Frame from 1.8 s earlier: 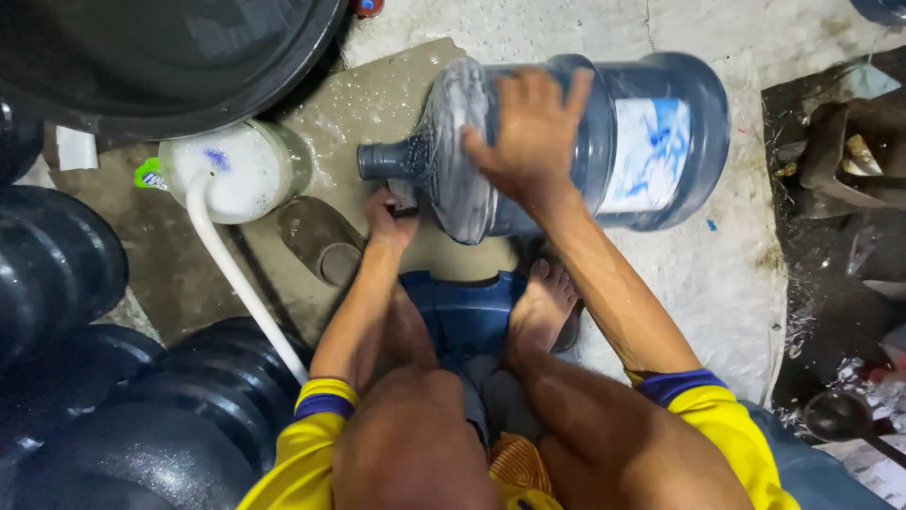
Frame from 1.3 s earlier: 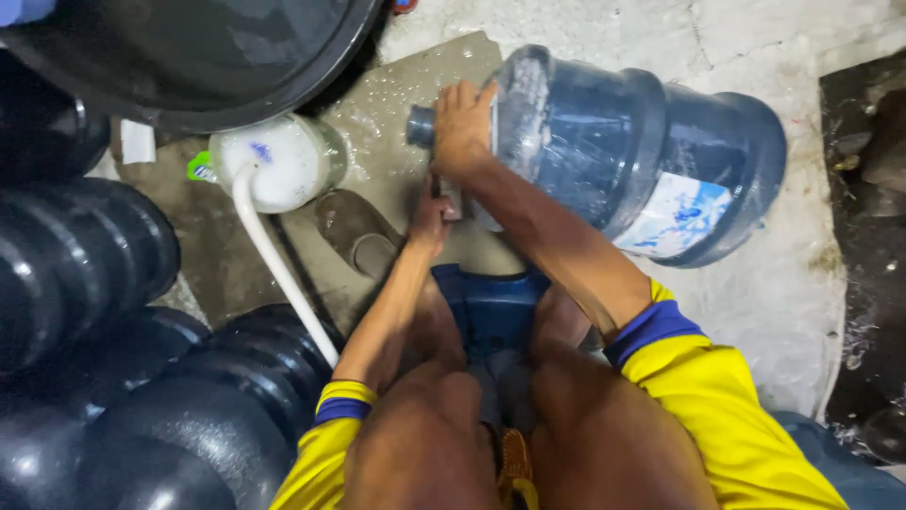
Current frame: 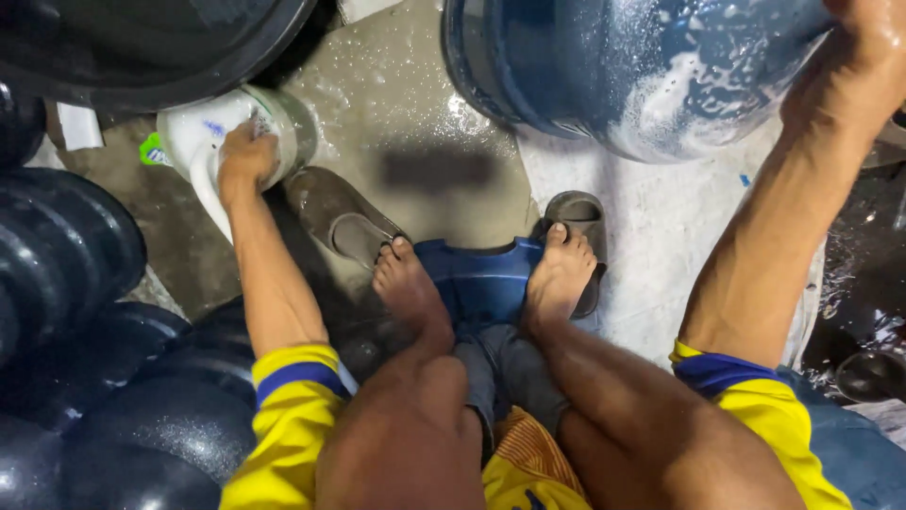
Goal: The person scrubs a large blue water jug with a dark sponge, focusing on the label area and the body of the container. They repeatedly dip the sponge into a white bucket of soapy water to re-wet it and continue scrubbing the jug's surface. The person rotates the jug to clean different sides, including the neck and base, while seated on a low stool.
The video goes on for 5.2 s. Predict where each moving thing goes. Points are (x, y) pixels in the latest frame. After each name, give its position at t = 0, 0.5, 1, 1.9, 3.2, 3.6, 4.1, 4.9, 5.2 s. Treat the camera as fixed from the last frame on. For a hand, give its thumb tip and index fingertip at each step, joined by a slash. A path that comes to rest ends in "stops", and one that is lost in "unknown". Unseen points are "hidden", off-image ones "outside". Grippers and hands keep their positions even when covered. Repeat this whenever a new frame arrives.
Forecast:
large blue water jug: hidden hidden (698, 39) (678, 27) (657, 72) (660, 81) (651, 25) (598, 130) (643, 90)
dark scrubbing sponge: (258, 127) (577, 60) (594, 61) (530, 27) (597, 115) (619, 0) (578, 32) outside outside
left hand: (264, 140)/(252, 129) (604, 81)/(621, 15) (620, 77)/(623, 4) (566, 59)/outside (632, 141)/(657, 13) (666, 62)/outside (617, 96)/outside outside (599, 27)/outside

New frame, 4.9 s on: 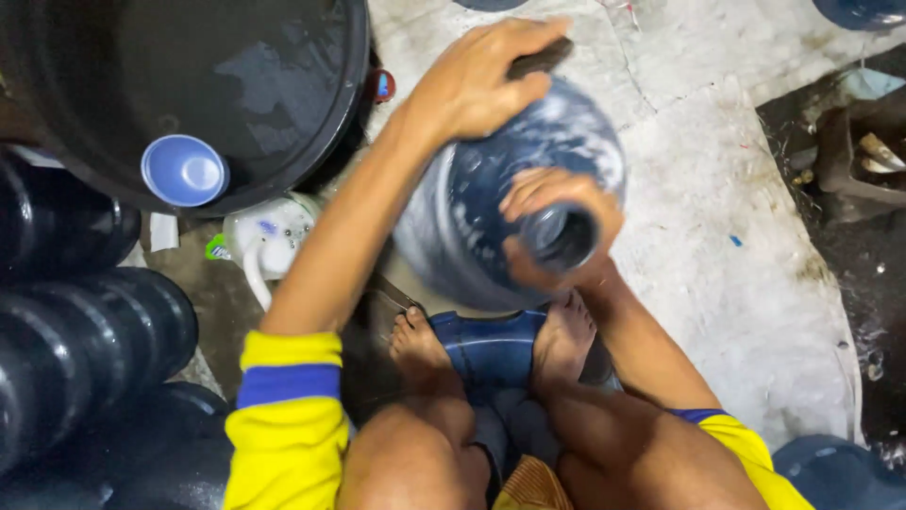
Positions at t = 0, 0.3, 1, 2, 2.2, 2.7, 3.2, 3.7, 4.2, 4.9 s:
large blue water jug: (510, 195) (541, 168) (546, 174) (585, 159) (562, 189) (575, 153) (577, 144) (572, 147) (554, 172) (556, 185)
dark scrubbing sponge: (539, 58) (514, 96) (550, 52) (559, 206) (546, 62) (528, 229) (510, 126) (503, 78) (493, 97) (473, 109)
left hand: (554, 89)/(566, 26) (520, 132)/(545, 50) (555, 97)/(577, 32) (570, 215)/(559, 154) (543, 91)/(542, 43) (545, 248)/(535, 209) (539, 157)/(529, 101) (513, 90)/(501, 50) (496, 117)/(490, 77) (479, 131)/(478, 89)
right hand: (507, 233)/(537, 203) (587, 188)/(617, 147) (642, 183)/(674, 150) (774, 173)/(788, 140) (741, 192)/(753, 153) (780, 149)/(790, 128) (789, 137)/(798, 126) (774, 146)/(782, 133) (755, 175)/(767, 140) (760, 191)/(763, 155)

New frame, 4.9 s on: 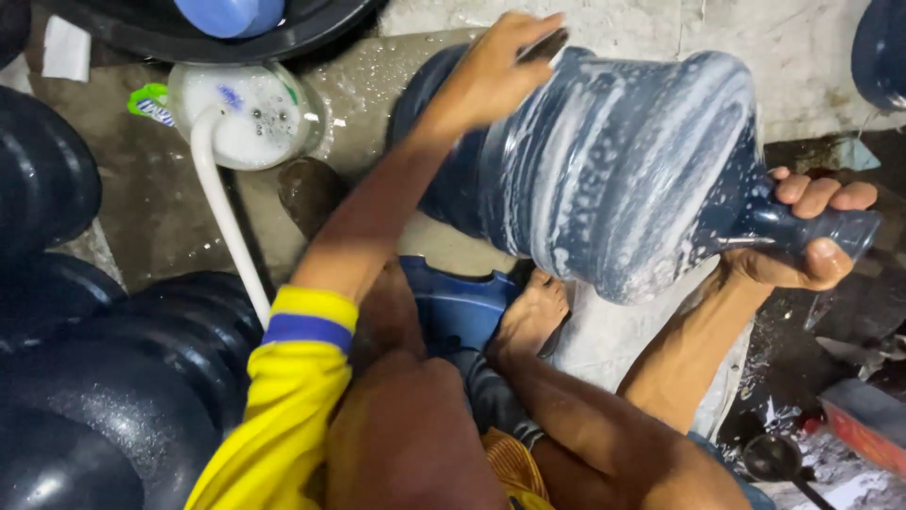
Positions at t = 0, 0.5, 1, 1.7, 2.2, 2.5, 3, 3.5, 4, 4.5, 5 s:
large blue water jug: (602, 167) (622, 148) (635, 127) (658, 123) (606, 175) (616, 156) (597, 172) (631, 128) (638, 131) (633, 130) (603, 151)
dark scrubbing sponge: (542, 47) (506, 185) (535, 78) (541, 82) (571, 26) (516, 140) (550, 29) (535, 175) (514, 194) (583, 46) (497, 37)
left hand: (541, 76)/(555, 24) (528, 202)/(521, 161) (553, 113)/(549, 53) (547, 100)/(555, 26) (570, 53)/(583, 4) (537, 159)/(525, 88) (559, 48)/outside (545, 196)/(533, 147) (536, 207)/(513, 167) (590, 57)/(593, 7) (507, 71)/outside
right hand: (813, 242)/(834, 208) (860, 211)/(857, 196) (868, 200)/(853, 196) (878, 219)/(893, 208) (825, 239)/(858, 213) (868, 206)/(872, 196) (823, 223)/(841, 201) (860, 200)/(853, 212) (868, 207)/(865, 205) (854, 207)/(843, 217) (851, 211)/(874, 195)

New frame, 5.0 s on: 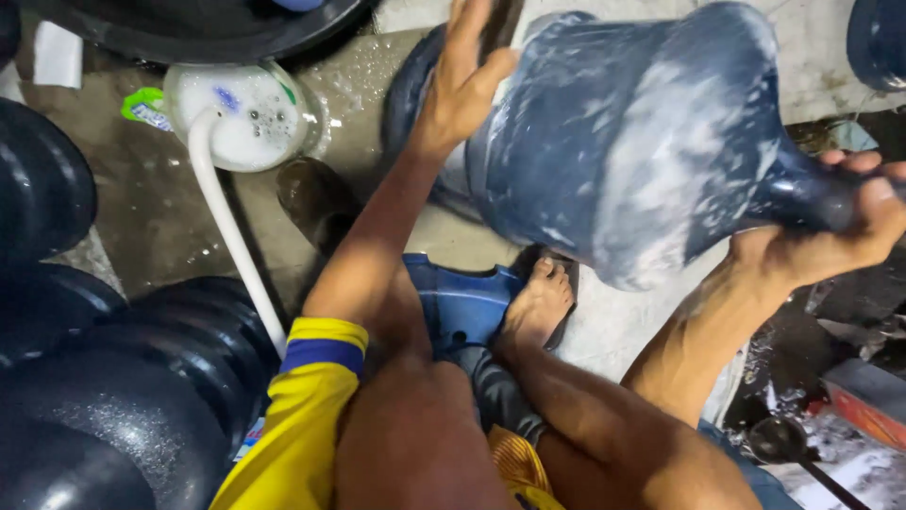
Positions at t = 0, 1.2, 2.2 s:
large blue water jug: (609, 142) (608, 121) (588, 149)
dark scrubbing sponge: (500, 28) (518, 169) (619, 105)
left hand: (511, 63)/outside (541, 194)/(535, 142) (590, 104)/(613, 45)
right hand: (865, 192)/(886, 176) (829, 202)/(839, 195) (815, 205)/(830, 185)

